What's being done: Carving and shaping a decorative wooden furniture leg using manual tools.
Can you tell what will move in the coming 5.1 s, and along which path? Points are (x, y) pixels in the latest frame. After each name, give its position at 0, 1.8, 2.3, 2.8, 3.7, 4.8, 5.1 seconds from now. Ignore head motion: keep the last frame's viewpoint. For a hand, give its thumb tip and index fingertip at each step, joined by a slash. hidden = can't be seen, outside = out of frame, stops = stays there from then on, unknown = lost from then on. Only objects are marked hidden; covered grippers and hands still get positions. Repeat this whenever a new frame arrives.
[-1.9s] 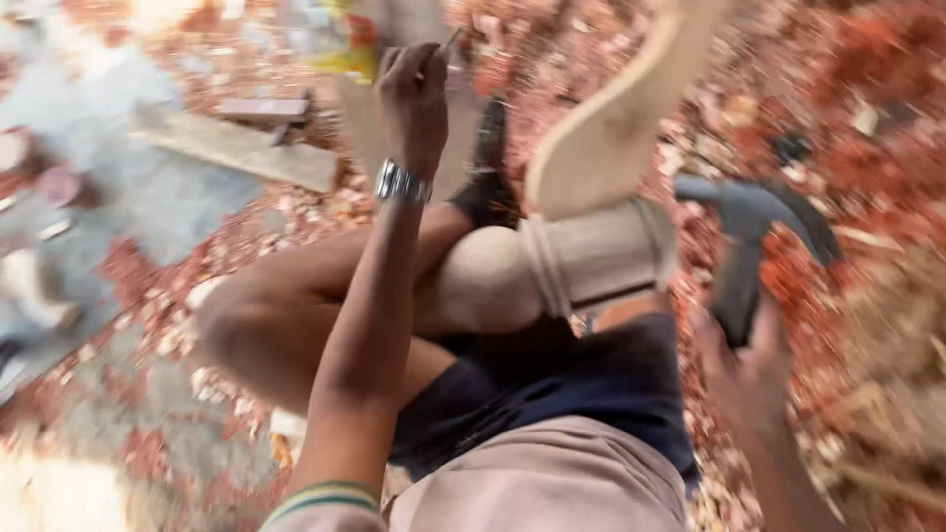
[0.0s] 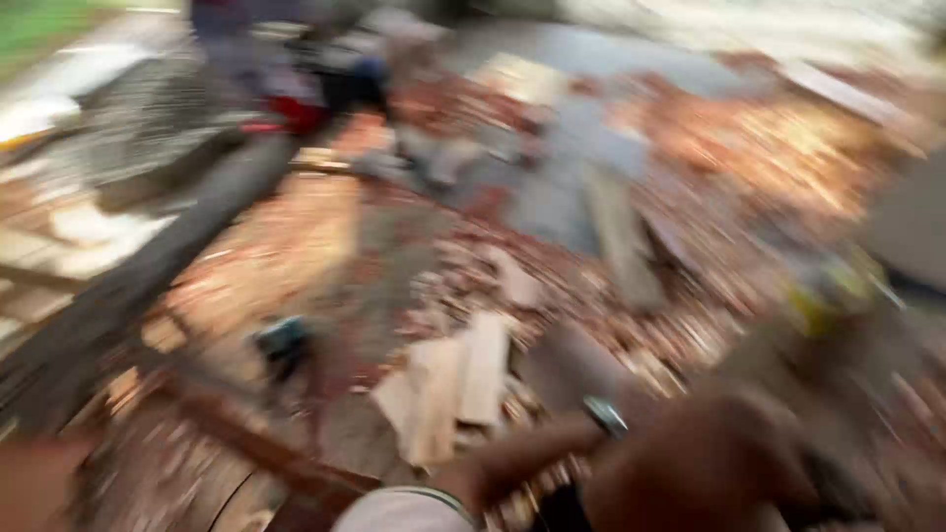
turned wooden pedestal with curved leg: (606, 399) (646, 397) (631, 394) (620, 364) (598, 321) (577, 337) (569, 319)
left hand: (687, 363)/(682, 366) (640, 338)/(633, 315) (615, 295)/(623, 275) (617, 264)/(604, 246) (612, 288)/(559, 288) (600, 306)/(548, 293) (590, 296)/(541, 288)

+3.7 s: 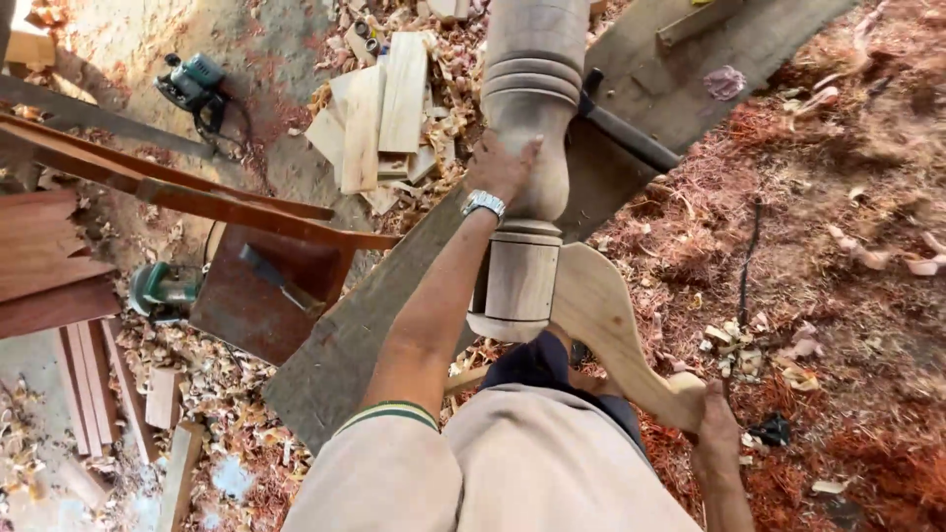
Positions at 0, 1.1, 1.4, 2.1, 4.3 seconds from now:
turned wooden pedestal with curved leg: (528, 174) (509, 181) (505, 164) (540, 128) (567, 114)
left hand: (539, 138)/(486, 133) (522, 158)/(472, 138) (514, 145)/(465, 131) (559, 114)/(500, 98) (533, 121)/(499, 130)
right hand: (716, 385)/(690, 398) (713, 449)/(715, 446) (747, 465)/(743, 466) (837, 377)/(829, 375) (686, 98)/(681, 109)

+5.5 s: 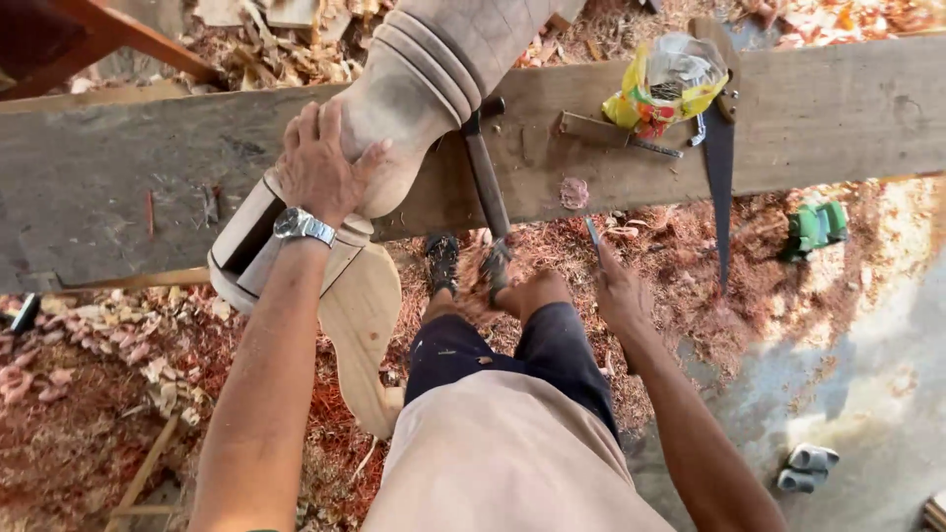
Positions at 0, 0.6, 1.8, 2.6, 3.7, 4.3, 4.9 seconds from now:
turned wooden pedestal with curved leg: (377, 152) (387, 171) (371, 172) (359, 182) stops
narrow chisel with wooden handle: (615, 291) (608, 274) (463, 323) (459, 307) (463, 313) (454, 304) (461, 333)
left hand: (390, 147)/(333, 100) (389, 157)/(331, 113) (359, 213)/(314, 179) (351, 217)/(310, 189) stops
right hand: (602, 268)/(599, 240) (600, 267)/(594, 236) (447, 315)/(434, 287) (448, 298)/(428, 277) (448, 312)/(432, 292) (440, 299)/(422, 275) (450, 311)/(434, 286)

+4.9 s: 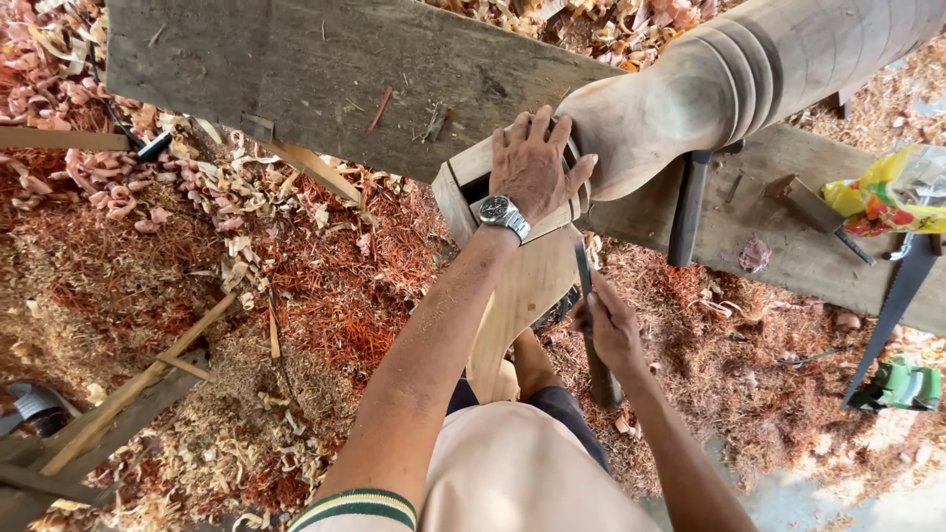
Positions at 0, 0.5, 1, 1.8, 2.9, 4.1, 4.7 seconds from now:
turned wooden pedestal with curved leg: (622, 130) (619, 129) (618, 128) (625, 123) (617, 128) (652, 137) (656, 142)
narrow chisel with wooden handle: (594, 322) (577, 309) (586, 298) (575, 318) (598, 292) (580, 341) (565, 336)
left hand: (595, 158)/(564, 115) (595, 157)/(562, 114) (594, 156)/(562, 112) (594, 155)/(564, 113) (594, 155)/(564, 112) (617, 167)/(590, 124) (622, 171)/(589, 128)
right hand: (596, 297)/(591, 267) (573, 285)/(576, 256) (572, 283)/(570, 256) (568, 292)/(569, 265) (591, 282)/(583, 252) (583, 299)/(595, 269) (570, 311)/(579, 283)

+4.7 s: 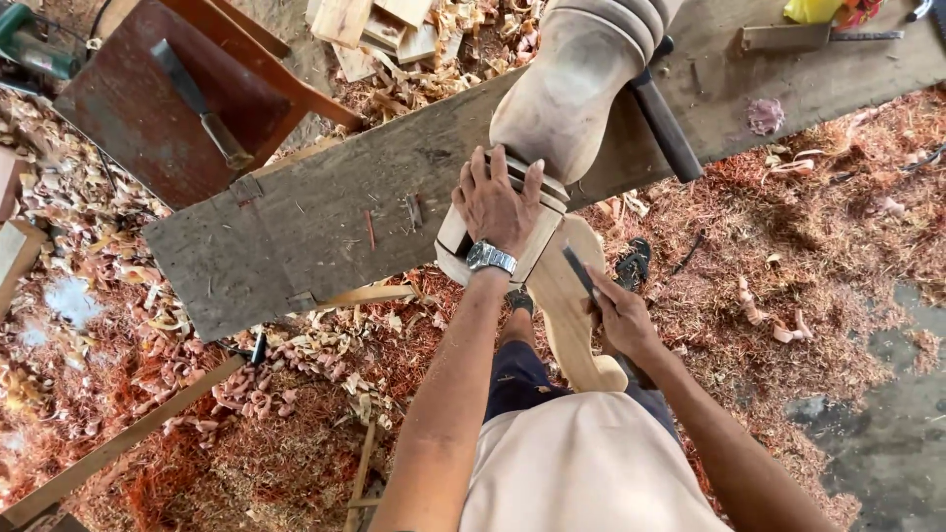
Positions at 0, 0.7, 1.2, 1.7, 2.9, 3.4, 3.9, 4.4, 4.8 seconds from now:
turned wooden pedestal with curved leg: (553, 118) (549, 117) (548, 123) (545, 124) (543, 123) (549, 117) (529, 130) stops
narrow chisel with wooden handle: (606, 316) (612, 292) (591, 317) (571, 313) (564, 322) (620, 356) (769, 234) (795, 211) (853, 209)
left hand: (539, 163)/(496, 145) (535, 164)/(490, 146) (534, 167)/(491, 149) (533, 169)/(491, 151) (532, 166)/(490, 149) (526, 164)/(485, 145) (511, 172)/(464, 157) (510, 173)/(468, 156) (515, 172)/(472, 157)
right hand: (596, 292)/(589, 263) (596, 283)/(589, 257) (575, 280)/(577, 255) (560, 278)/(570, 251) (554, 278)/(557, 259) (605, 313)/(600, 282) (752, 197)/(744, 184) (759, 186)/(748, 170) (795, 204)/(795, 211)

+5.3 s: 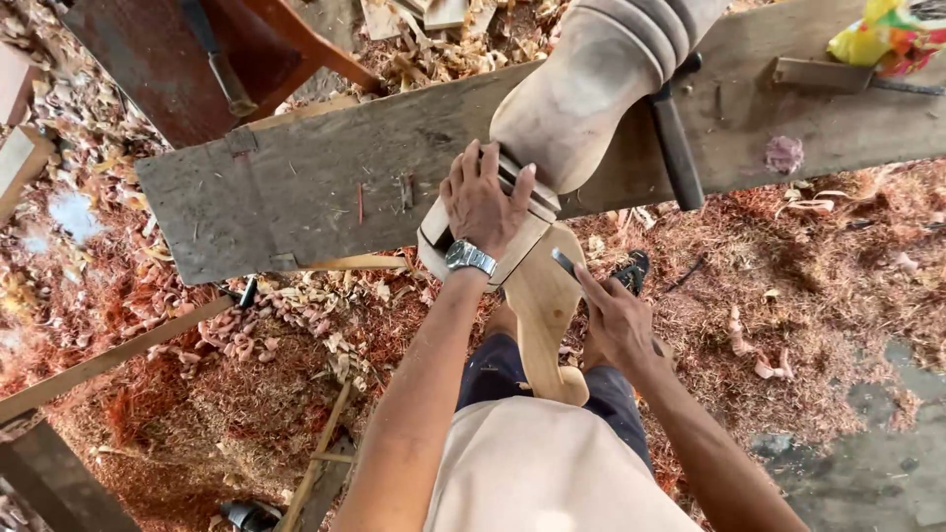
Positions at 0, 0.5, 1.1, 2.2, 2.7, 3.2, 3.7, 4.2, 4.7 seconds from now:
turned wooden pedestal with curved leg: (556, 126) (554, 127) (553, 131) (552, 127) (539, 132) (532, 130) (541, 126) stops
narrow chisel with wooden handle: (610, 307) (610, 297) (603, 300) (576, 331) (557, 329) (547, 337) (566, 340) (558, 330) (588, 351)
right hand: (590, 299)/(579, 276) (587, 284)/(569, 261) (585, 297)/(566, 265) (562, 284)/(568, 258) (541, 279)/(552, 257) (532, 285)/(539, 265) (551, 291)/(556, 274) (544, 275)/(550, 258) (567, 320)/(561, 287)

